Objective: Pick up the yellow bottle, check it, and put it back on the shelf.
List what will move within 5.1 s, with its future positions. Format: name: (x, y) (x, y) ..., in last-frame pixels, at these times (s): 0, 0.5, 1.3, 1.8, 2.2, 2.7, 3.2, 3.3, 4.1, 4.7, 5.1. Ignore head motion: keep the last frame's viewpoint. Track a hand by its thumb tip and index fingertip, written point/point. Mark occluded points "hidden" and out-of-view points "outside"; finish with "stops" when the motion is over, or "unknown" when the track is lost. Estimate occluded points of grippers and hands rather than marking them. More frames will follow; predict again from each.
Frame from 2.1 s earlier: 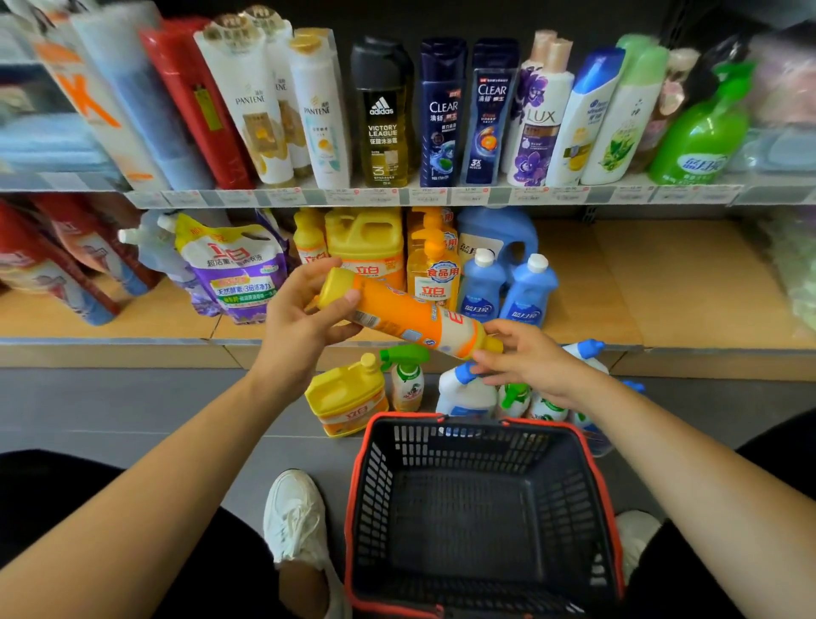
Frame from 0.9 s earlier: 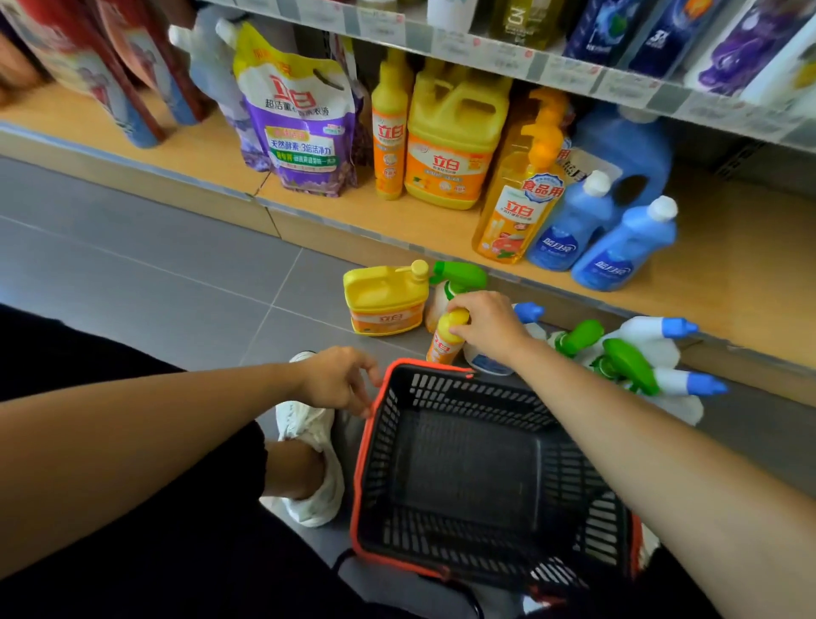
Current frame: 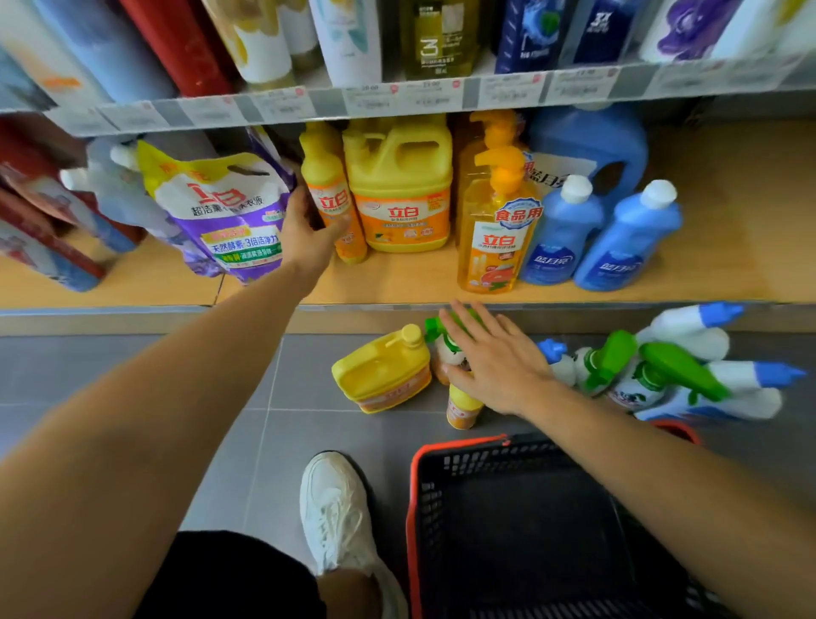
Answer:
slim yellow bottle with orange label: (331, 195) (334, 225) (624, 439) (725, 460) (734, 460) outside outside outside hidden hidden hidden
left hand: (350, 219)/(320, 193) (353, 242)/(330, 215) (468, 263)/(465, 220) (553, 267)/(556, 245) (540, 282)/(528, 222) (730, 334)/(671, 269) (682, 271)/(661, 181) (685, 295)/(664, 190) (808, 434)/outside (752, 348)/(782, 246) (702, 325)/(732, 242)
right hand: (444, 361)/(445, 305) (440, 367)/(442, 306) (525, 472)/(514, 360) (598, 458)/(556, 381) (609, 432)/(562, 379) (602, 454)/(625, 336) (621, 427)/(595, 335) (620, 432)/(598, 344) (711, 476)/(606, 337) (697, 400)/(642, 293) (756, 360)/(620, 301)

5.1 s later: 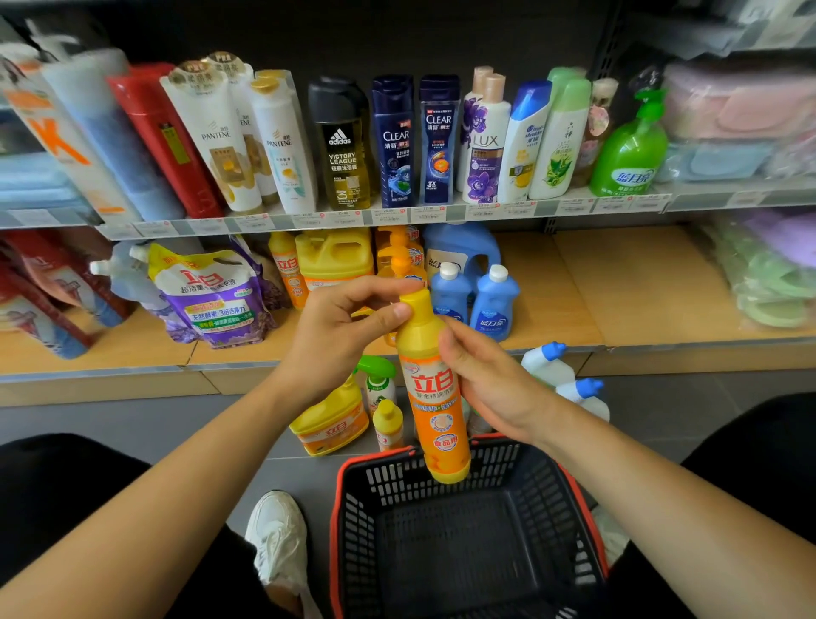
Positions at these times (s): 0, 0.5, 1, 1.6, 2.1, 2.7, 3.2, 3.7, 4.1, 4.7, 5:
slim yellow bottle with orange label: (433, 388) (444, 406) (449, 399) (444, 345) (436, 316) (431, 356) (422, 368) (428, 383) (437, 365) (417, 344) (362, 364)
left hand: (403, 308)/(415, 279) (413, 313)/(426, 298) (412, 316)/(421, 300) (426, 416)/(429, 368) (391, 340)/(378, 310) (419, 332)/(419, 285) (427, 348)/(421, 320) (383, 309)/(398, 291) (384, 327)/(386, 312) (390, 403)/(383, 378) (333, 380)/(312, 347)
right hand: (435, 324)/(408, 313) (415, 366)/(405, 336) (415, 365)/(410, 329) (453, 329)/(458, 294) (497, 309)/(512, 286) (413, 382)/(421, 330) (406, 393)/(407, 346) (407, 379)/(413, 337) (422, 362)/(431, 326) (433, 325)/(458, 280) (405, 375)/(412, 359)

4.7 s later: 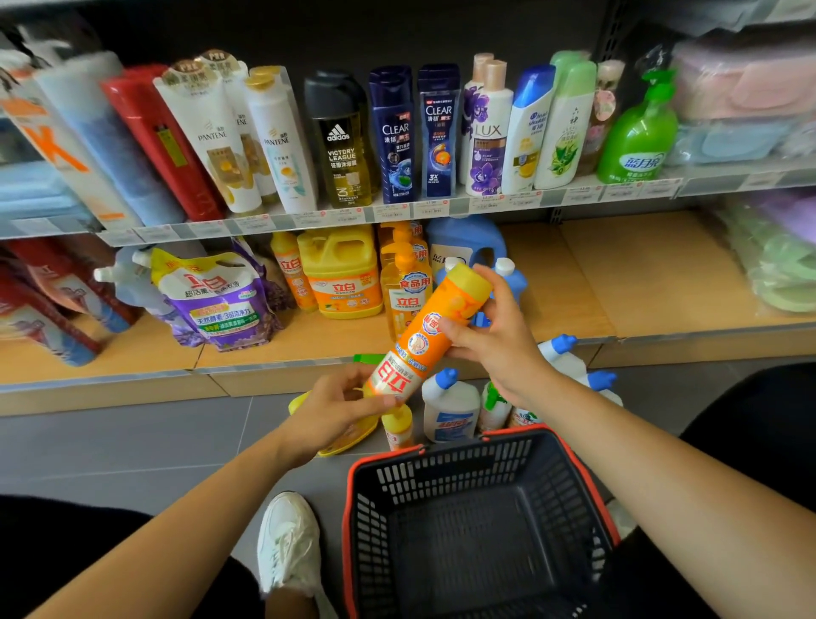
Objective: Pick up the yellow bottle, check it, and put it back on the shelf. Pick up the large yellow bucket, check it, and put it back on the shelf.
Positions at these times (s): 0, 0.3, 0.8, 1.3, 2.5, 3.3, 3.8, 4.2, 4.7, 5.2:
slim yellow bottle with orange label: (423, 342) (368, 363) (327, 424) (358, 437) (361, 446) stops
large yellow detergent jug: (340, 272) (340, 272) (340, 272) (340, 272) (331, 266) (324, 291) (323, 306) (418, 393) (487, 399) (495, 400)
left hand: (398, 404)/(390, 377) (339, 381)/(317, 349) (333, 420)/(324, 389) (357, 438)/(351, 409) (338, 285)/(309, 265) (337, 302)/(312, 265) (329, 333)/(322, 258) (401, 420)/(401, 346) (446, 382)/(450, 360) (453, 367)/(444, 367)
right hand: (439, 322)/(464, 275) (413, 374)/(419, 357) (410, 453)/(388, 400) (414, 463)/(391, 401) (401, 292)/(416, 254) (408, 301)/(416, 253) (363, 296)/(366, 264) (427, 370)/(460, 362) (463, 378)/(494, 366) (451, 382)/(474, 362)

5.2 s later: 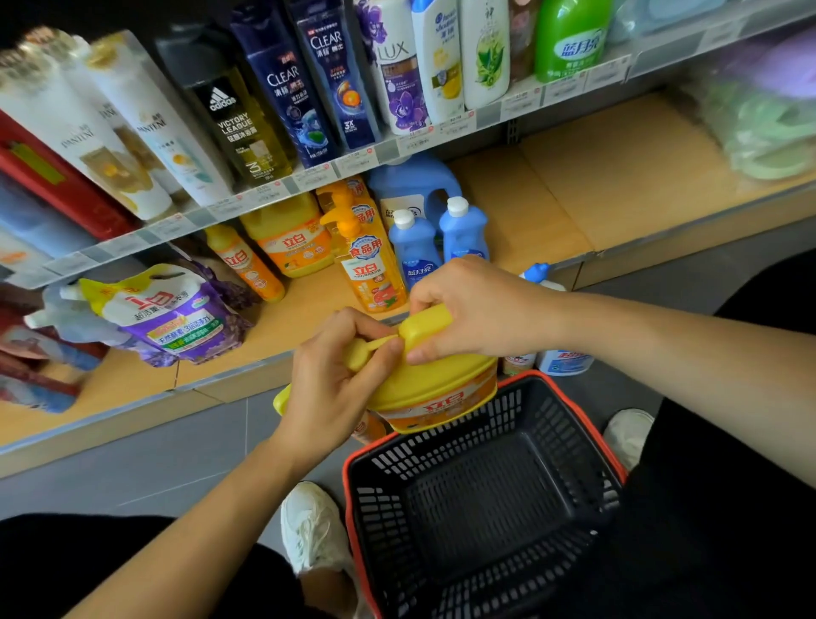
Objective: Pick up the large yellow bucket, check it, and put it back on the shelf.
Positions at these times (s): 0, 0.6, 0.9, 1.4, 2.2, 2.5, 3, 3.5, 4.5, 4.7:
large yellow detergent jug: (430, 374) (420, 374) (413, 362) (406, 358) (389, 367) (393, 314) (365, 256) (332, 305) (351, 340) (347, 332)
left hand: (395, 340)/(389, 340) (387, 344)/(392, 333) (360, 356)/(372, 312) (349, 325)/(340, 287) (339, 309)/(358, 285) (353, 376)/(351, 322) (322, 319)/(313, 272) (338, 327)/(293, 251) (305, 273)/(332, 270) (302, 277)/(325, 258)
right hand: (399, 355)/(424, 325) (391, 351)/(419, 328) (397, 335)/(418, 317) (392, 316)/(418, 304) (397, 307)/(406, 299) (415, 255)/(422, 246) (438, 191)/(443, 203) (400, 290)/(407, 191) (359, 364)/(354, 270) (364, 361)/(366, 275)

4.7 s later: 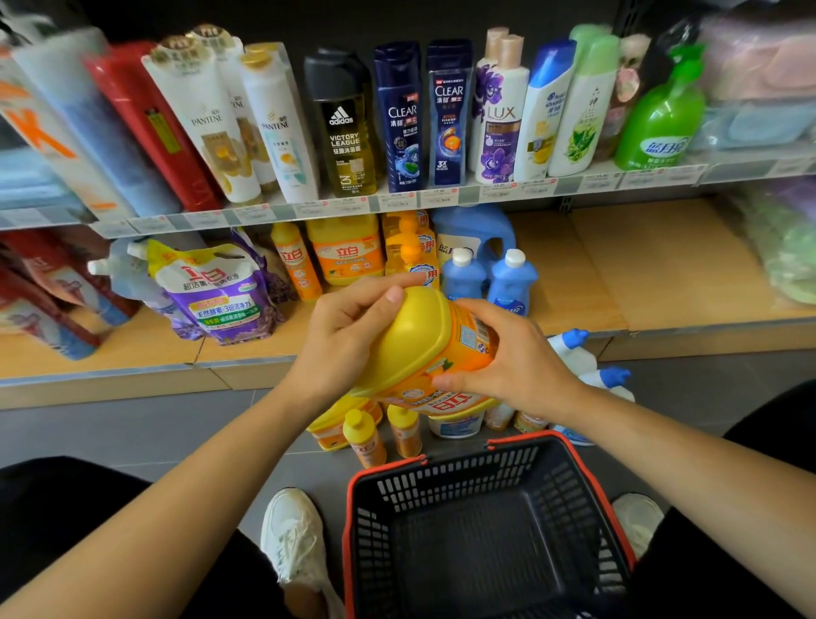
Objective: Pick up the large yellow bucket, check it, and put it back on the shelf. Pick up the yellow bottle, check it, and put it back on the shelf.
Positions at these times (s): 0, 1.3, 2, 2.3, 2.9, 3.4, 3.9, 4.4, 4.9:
large yellow detergent jug: (422, 351) (455, 314) (446, 287) (388, 317) (260, 430) (317, 477) (335, 468) (330, 476) (330, 476)
left hand: (398, 292)/(416, 279) (370, 295)/(386, 279) (380, 307)/(381, 317) (340, 304)/(328, 289) (279, 387)/(250, 395) (325, 459)/(309, 468) (345, 447)/(344, 428) (310, 280)/(295, 273) (318, 269)/(297, 261)
right hand: (433, 382)/(442, 303) (475, 305)/(478, 287) (492, 291)/(509, 237) (441, 357)/(445, 335) (439, 384)/(438, 365) (440, 385)/(440, 370) (427, 374)/(424, 334) (395, 277)/(421, 240) (397, 279)/(423, 243)

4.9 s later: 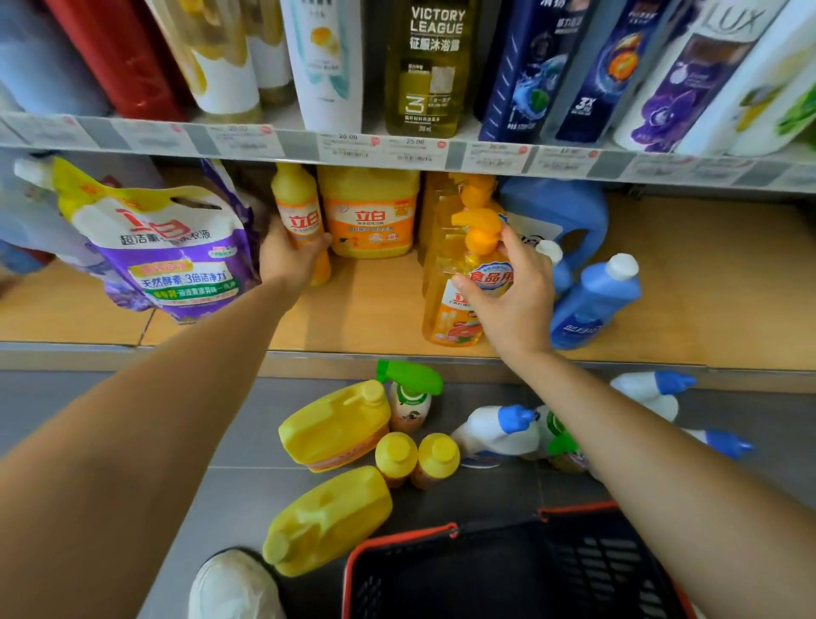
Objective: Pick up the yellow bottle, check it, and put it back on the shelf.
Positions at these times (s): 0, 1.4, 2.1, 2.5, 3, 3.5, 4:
slim yellow bottle with orange label: (301, 222) outside hidden hidden hidden hidden hidden
left hand: (327, 237)/(297, 219) (525, 465)/(514, 371) (655, 615)/(623, 497) outside/(606, 497) outside/(568, 486) (573, 585)/(529, 469) (572, 593)/(527, 471)
right hand: (455, 275)/(499, 227) (746, 333)/(716, 350) outside outside outside (805, 539)/outside (786, 528)/outside

